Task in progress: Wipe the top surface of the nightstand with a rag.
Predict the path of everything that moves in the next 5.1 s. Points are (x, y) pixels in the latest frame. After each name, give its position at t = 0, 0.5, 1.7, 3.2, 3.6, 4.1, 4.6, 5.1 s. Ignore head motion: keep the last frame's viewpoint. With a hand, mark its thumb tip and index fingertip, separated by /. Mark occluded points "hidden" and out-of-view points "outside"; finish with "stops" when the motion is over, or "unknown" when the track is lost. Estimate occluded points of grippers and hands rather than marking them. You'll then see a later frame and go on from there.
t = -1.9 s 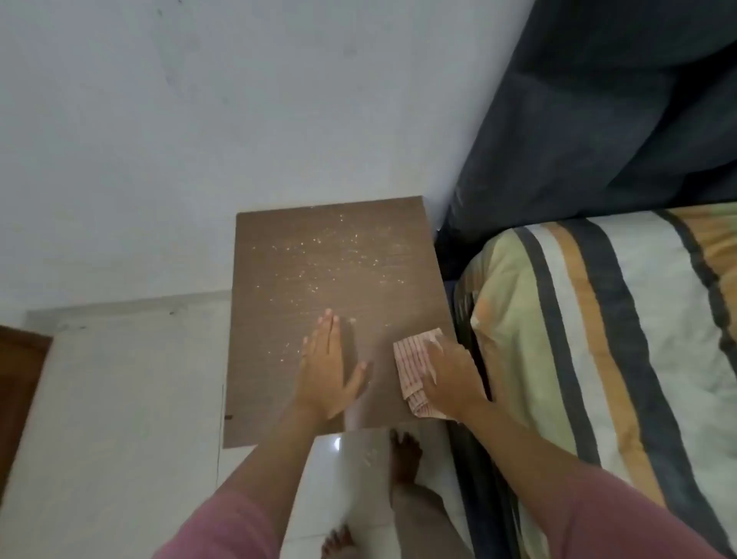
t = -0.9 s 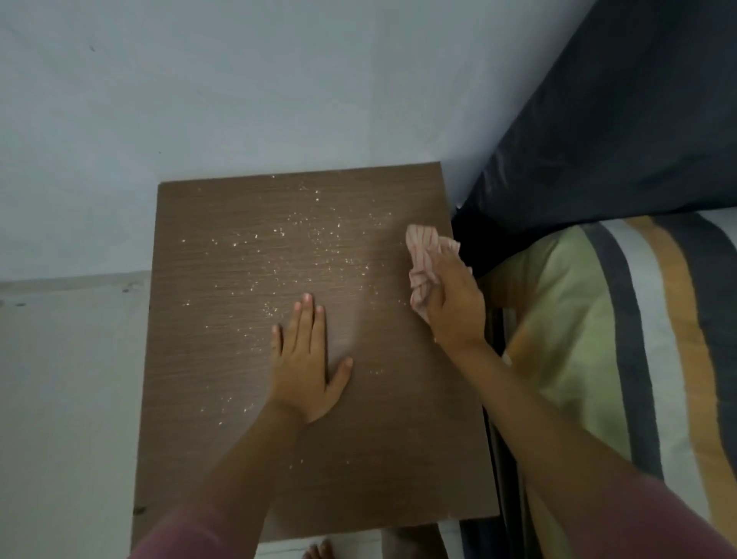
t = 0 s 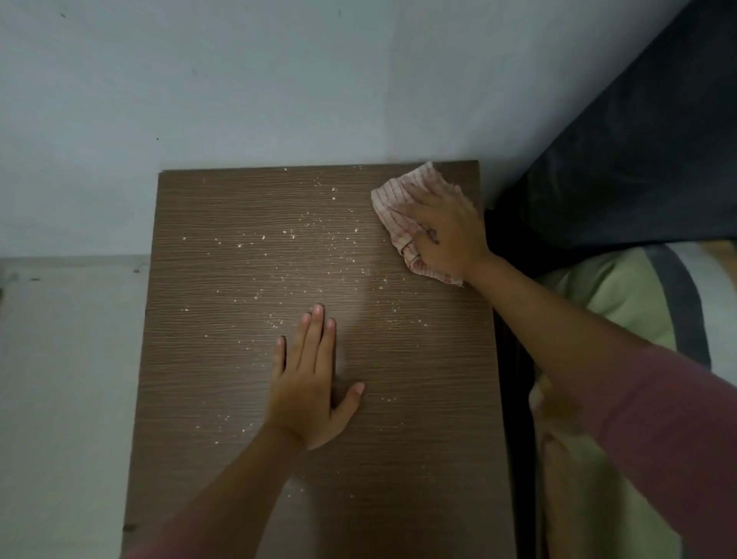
pink and white checked rag: (420, 221) (430, 336) (444, 523) (430, 298) (408, 221) (380, 213) (347, 214) (338, 235)
left hand: (359, 380)/(327, 320) (361, 375)/(325, 316) (370, 535)/(351, 467) (324, 381)/(288, 319) (322, 384)/(289, 324) stops
right hand: (414, 225)/(395, 203) (422, 338)/(400, 315) (431, 537)/(420, 501) (410, 286)/(440, 257) (385, 215)/(404, 182) (354, 209)/(365, 175) (326, 218)/(319, 187) (330, 256)/(311, 226)

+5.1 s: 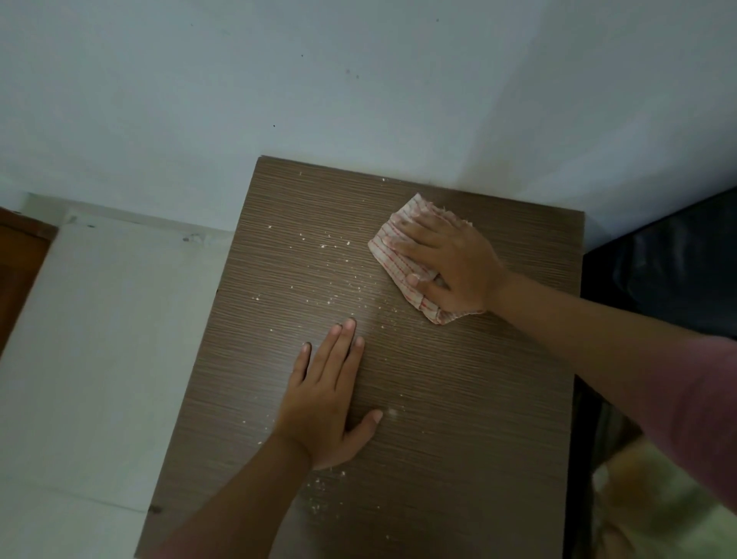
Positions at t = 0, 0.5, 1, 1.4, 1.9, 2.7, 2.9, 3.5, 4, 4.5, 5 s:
pink and white checked rag: (424, 257) (422, 342) (410, 430) (392, 499) outside outside outside (374, 498) (419, 342) (407, 248) (381, 224)
left hand: (380, 409)/(356, 338) (379, 404)/(357, 333) (285, 509)/(272, 438) (284, 512)/(270, 445) (282, 518)/(267, 447) (284, 514)/(267, 441) (258, 505)/(241, 428) (274, 409)/(250, 341) (294, 364)/(267, 295) (297, 354)/(268, 286) (296, 353)/(270, 288)
right hand: (412, 277)/(395, 242) (410, 362)/(393, 320) (394, 451)/(383, 398) (369, 516)/(363, 456) outside/(351, 516) outside outside (343, 487)/(399, 461) (391, 329)/(437, 308) (379, 242)/(412, 210) (352, 217)/(377, 184)

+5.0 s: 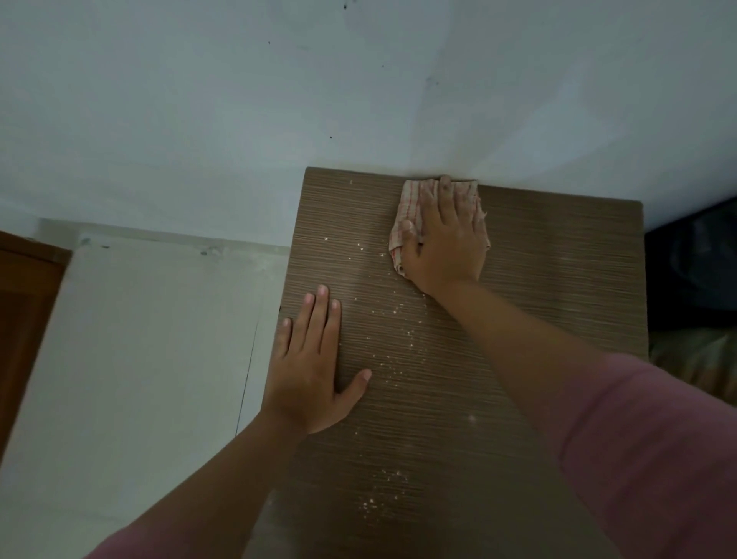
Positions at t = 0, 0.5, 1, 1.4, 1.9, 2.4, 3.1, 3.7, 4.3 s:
pink and white checked rag: (438, 228) (428, 228) (402, 225) (373, 215) (349, 211) (344, 256) (367, 376) (379, 471) (380, 544)
left hand: (369, 367)/(333, 302) (369, 365)/(332, 300) (368, 366)/(332, 300) (368, 368)/(332, 302) (368, 367)/(330, 301) (330, 463)/(301, 397) (314, 455)/(294, 395) (311, 456)/(293, 397) (313, 446)/(291, 394)
right hand: (409, 223)/(429, 188) (409, 221)/(434, 185) (380, 231)/(388, 194) (361, 227)/(353, 193) (340, 232)/(318, 188) (336, 282)/(312, 234) (354, 412)/(333, 352) (362, 507)/(349, 436) outside/(353, 503)

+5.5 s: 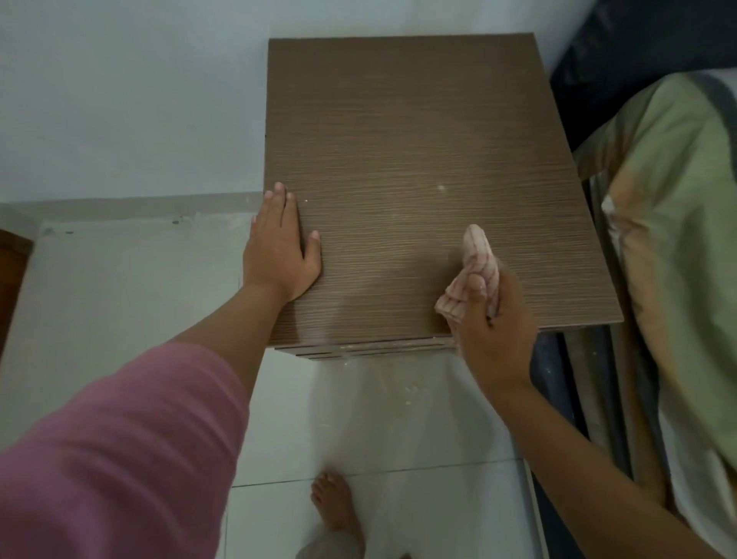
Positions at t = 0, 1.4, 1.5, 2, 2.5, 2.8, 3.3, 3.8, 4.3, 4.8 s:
pink and white checked rag: (470, 282) (383, 108) (369, 98) (305, 74) (298, 116) (303, 172) (315, 271) (343, 348) (437, 282) (398, 232)
left hand: (314, 230)/(288, 194) (315, 232)/(287, 202) (315, 234)/(288, 203) (314, 233)/(286, 201) (316, 228)/(289, 196) (308, 279)/(288, 247) (276, 342)/(267, 317) stops
right hand: (475, 276)/(470, 266) (354, 105)/(380, 84) (342, 95)/(363, 74) (282, 78)/(280, 56) (277, 125)/(262, 104) (280, 188)/(268, 164) (294, 288)/(281, 267) (343, 358)/(322, 329) (410, 268)/(437, 241) (361, 228)/(381, 192)

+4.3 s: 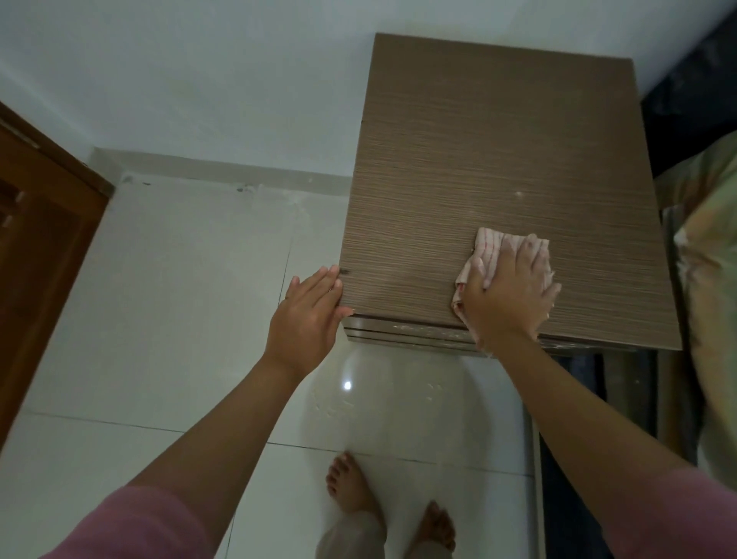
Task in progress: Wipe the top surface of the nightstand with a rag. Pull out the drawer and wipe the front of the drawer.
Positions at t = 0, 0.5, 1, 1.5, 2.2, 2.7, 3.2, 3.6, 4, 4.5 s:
pink and white checked rag: (502, 280) (472, 228) (428, 287) (416, 300) (385, 313) (397, 333) (432, 328) (454, 336) (455, 335) (444, 353)
brown wooden drawer: (461, 334) (461, 334) (461, 334) (461, 334) (461, 334) (461, 334) (461, 334) (461, 334) (476, 338) (482, 353)
left hand: (347, 305)/(338, 286) (347, 304)/(337, 287) (352, 300)/(332, 290) (347, 306)/(335, 292) (337, 300)/(335, 297) (336, 303)/(336, 299) (336, 302)/(334, 298) (338, 317)/(331, 298) (345, 326)/(347, 312) (340, 337)/(344, 335)
right hand: (479, 262)/(507, 243) (439, 218)/(462, 188) (399, 285)/(402, 255) (385, 302)/(390, 273) (356, 308)/(347, 273) (378, 330)/(365, 298) (417, 333)/(403, 319) (437, 339)/(428, 321) (434, 338)/(427, 318) (436, 354)/(437, 331)

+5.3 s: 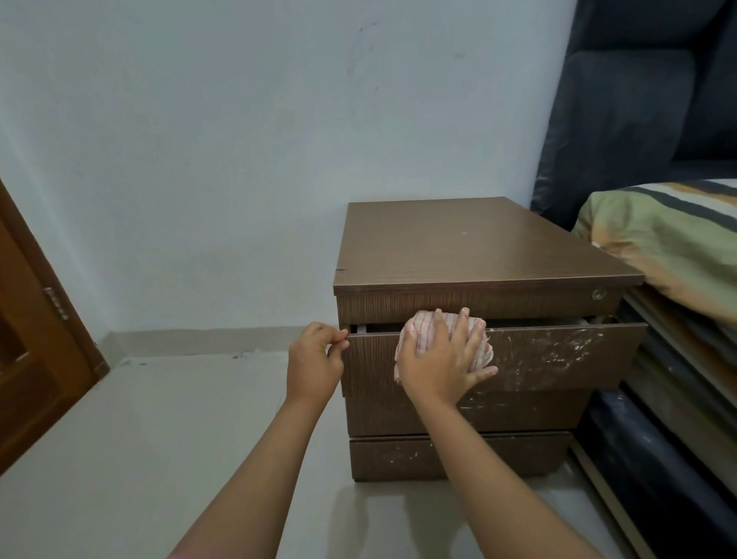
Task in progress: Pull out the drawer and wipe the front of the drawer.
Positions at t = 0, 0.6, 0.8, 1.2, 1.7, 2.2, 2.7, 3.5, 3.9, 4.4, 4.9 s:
pink and white checked rag: (443, 346) (508, 351) (527, 350) (562, 350) (611, 348) (610, 342) (576, 371) (618, 346) (613, 354) (595, 354) (601, 369)
brown wooden drawer: (493, 361) (490, 362) (489, 361) (485, 360) (483, 362) stops
right hand: (410, 330)/(436, 310) (479, 327)/(502, 312) (500, 326)/(522, 312) (536, 325)/(561, 311) (587, 321)/(610, 309) (593, 329)/(635, 325) (580, 347)/(623, 356) (619, 322)/(627, 305) (634, 335)/(661, 328) (598, 329)/(628, 321) (614, 347)/(648, 344)

